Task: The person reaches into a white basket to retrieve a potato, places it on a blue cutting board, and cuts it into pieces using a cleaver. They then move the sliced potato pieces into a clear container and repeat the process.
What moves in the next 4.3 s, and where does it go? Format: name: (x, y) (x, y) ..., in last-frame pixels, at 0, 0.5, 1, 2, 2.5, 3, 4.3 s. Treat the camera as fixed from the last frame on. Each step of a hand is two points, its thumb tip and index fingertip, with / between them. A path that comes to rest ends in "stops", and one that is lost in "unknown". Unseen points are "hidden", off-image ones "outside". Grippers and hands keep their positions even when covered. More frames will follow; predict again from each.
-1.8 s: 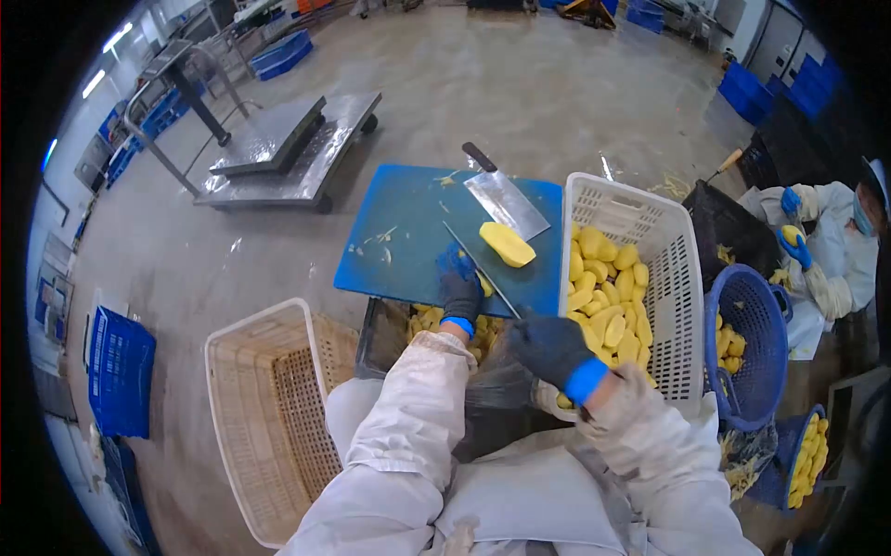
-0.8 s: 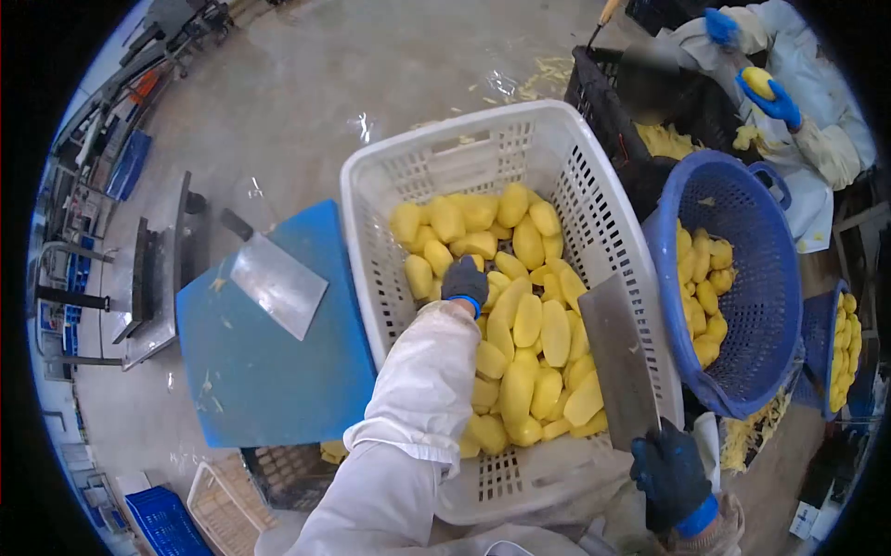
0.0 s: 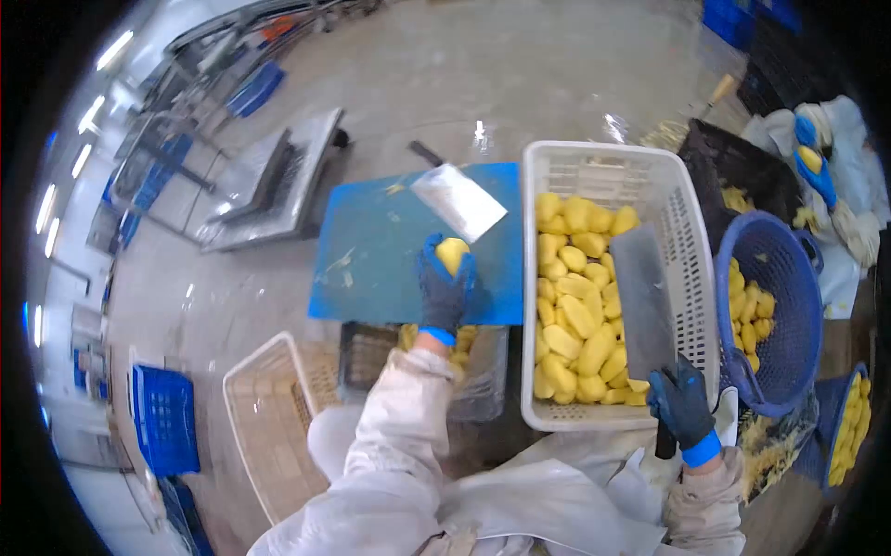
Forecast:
large dark-bladed cleaver: (645, 313) (454, 285) (423, 251) (665, 334) (692, 336) (686, 336) (446, 298)
peeled potato: (451, 256) (439, 278) (436, 270) (462, 266) hidden hidden hidden
peeled potato: hidden hidden hidden hidden hidden (562, 278) (434, 284)
left hand: (472, 257)/(445, 238) (431, 269)/(426, 255) (431, 277)/(427, 265) (465, 265)/(448, 242) (573, 272)/(570, 262) (559, 289)/(566, 275) (429, 285)/(412, 266)
right hand: (650, 376)/(651, 368) (464, 331)/(480, 327) (428, 297)/(443, 299) (668, 384)/(670, 379) (694, 391)/(696, 395) (693, 388)/(696, 388) (475, 347)/(491, 334)

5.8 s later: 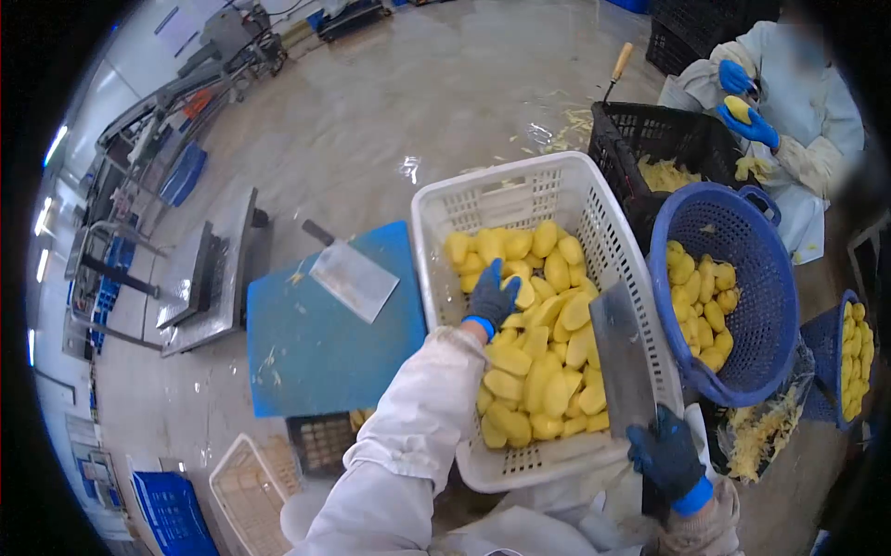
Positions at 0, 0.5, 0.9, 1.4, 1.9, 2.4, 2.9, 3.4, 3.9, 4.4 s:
large dark-bladed cleaver: (624, 370) (620, 346) (591, 369) (318, 427) (305, 395) (299, 404) (472, 477) (428, 494) (422, 483) (491, 452)
peeled potato with hollow center: hidden hidden (409, 317) (325, 367) (325, 371) (314, 372) (311, 377) (315, 375) (305, 381) (352, 434)
left hand: (517, 285)/(502, 262) (516, 269)/(502, 248) (429, 323)/(388, 292) (312, 374)/(306, 363) (315, 375)/(308, 366) (311, 386)/(294, 373) (311, 400)/(297, 388) (302, 397)/(297, 382) (317, 400)/(274, 369) (355, 457)/(355, 409)
right hand: (634, 429)/(639, 426) (625, 424)/(636, 395) (604, 447)/(608, 435) (356, 473)/(365, 460) (329, 435)/(343, 420) (337, 451)/(343, 427) (497, 535)/(503, 531) (471, 550)/(475, 544) (464, 542)/(466, 535) (521, 518)/(531, 506)

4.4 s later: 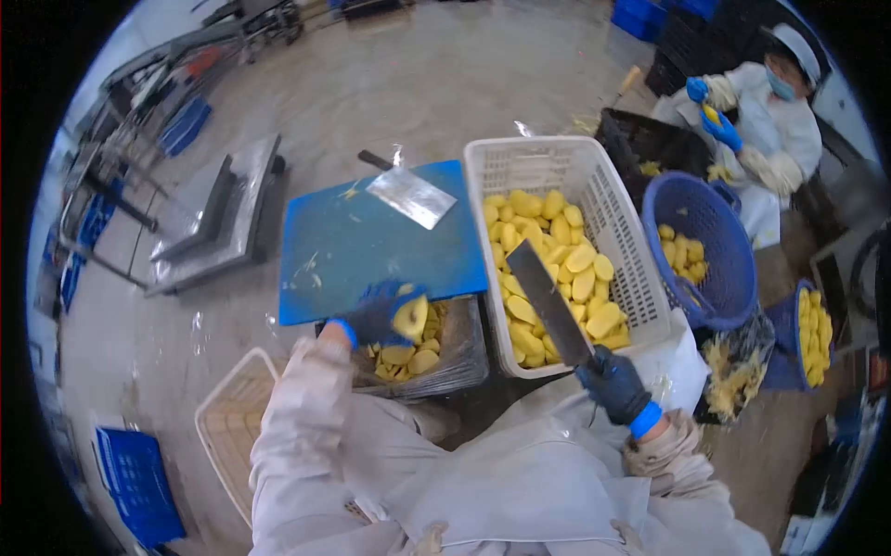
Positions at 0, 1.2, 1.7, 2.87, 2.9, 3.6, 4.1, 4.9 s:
large dark-bladed cleaver: (553, 310) (620, 270) (622, 261) (399, 261) (401, 261) (490, 293) (492, 321) (404, 308)
large peeled potato: hidden hidden (510, 229) (406, 267) (405, 267) (379, 281) (380, 280) (368, 289)
left hand: (409, 342)/(419, 292) (537, 244)/(534, 234) (520, 242)/(497, 211) (399, 271)/(393, 271) (399, 272)/(392, 271) (379, 293)/(373, 285) (376, 302)/(364, 289) (371, 309)/(353, 284)
right hand: (579, 371)/(583, 363) (641, 307)/(640, 305) (632, 309)/(633, 309) (425, 309)/(439, 300) (424, 307)/(437, 299) (521, 353)/(523, 331) (531, 379)/(528, 358) (455, 342)/(451, 320)

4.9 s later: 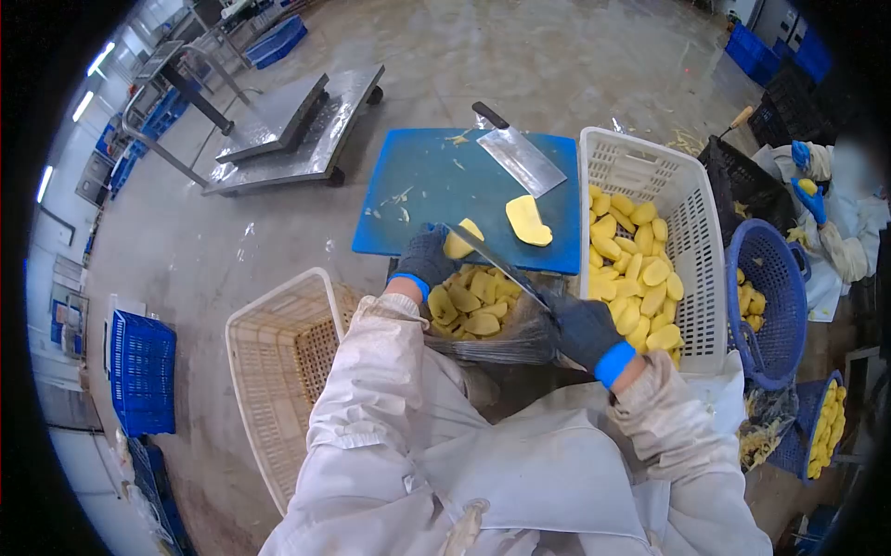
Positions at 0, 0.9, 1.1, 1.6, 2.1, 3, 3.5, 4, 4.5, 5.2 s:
large dark-bladed cleaver: (504, 268) (673, 283) (691, 290) (642, 306) (582, 303) (541, 271) (561, 319) (586, 307) (614, 292) (557, 257)
large peeled potato: (462, 239) (510, 259) (595, 322) hidden hidden hidden hidden hidden hidden hidden
notched peeled potato half: (528, 221) (528, 221) (528, 221) (531, 236) (504, 261) (486, 262) (460, 255) (440, 254) (524, 246) (533, 240)
left hand: (460, 260)/(447, 229) (509, 286)/(502, 242) (579, 321)/(578, 268) (537, 220)/(527, 203) (494, 256)/(485, 245) (475, 259)/(463, 245) (442, 263)/(447, 248) (419, 270)/(429, 247) (510, 251)/(505, 229) (523, 244)/(513, 230)
right hand: (546, 317)/(546, 294) (665, 346)/(663, 343) (680, 351)/(679, 351) (647, 370)/(646, 365) (595, 359)/(599, 344) (560, 318)/(563, 310) (578, 370)/(575, 367) (546, 297)/(545, 291) (629, 358)/(627, 362) (575, 314)/(579, 312)

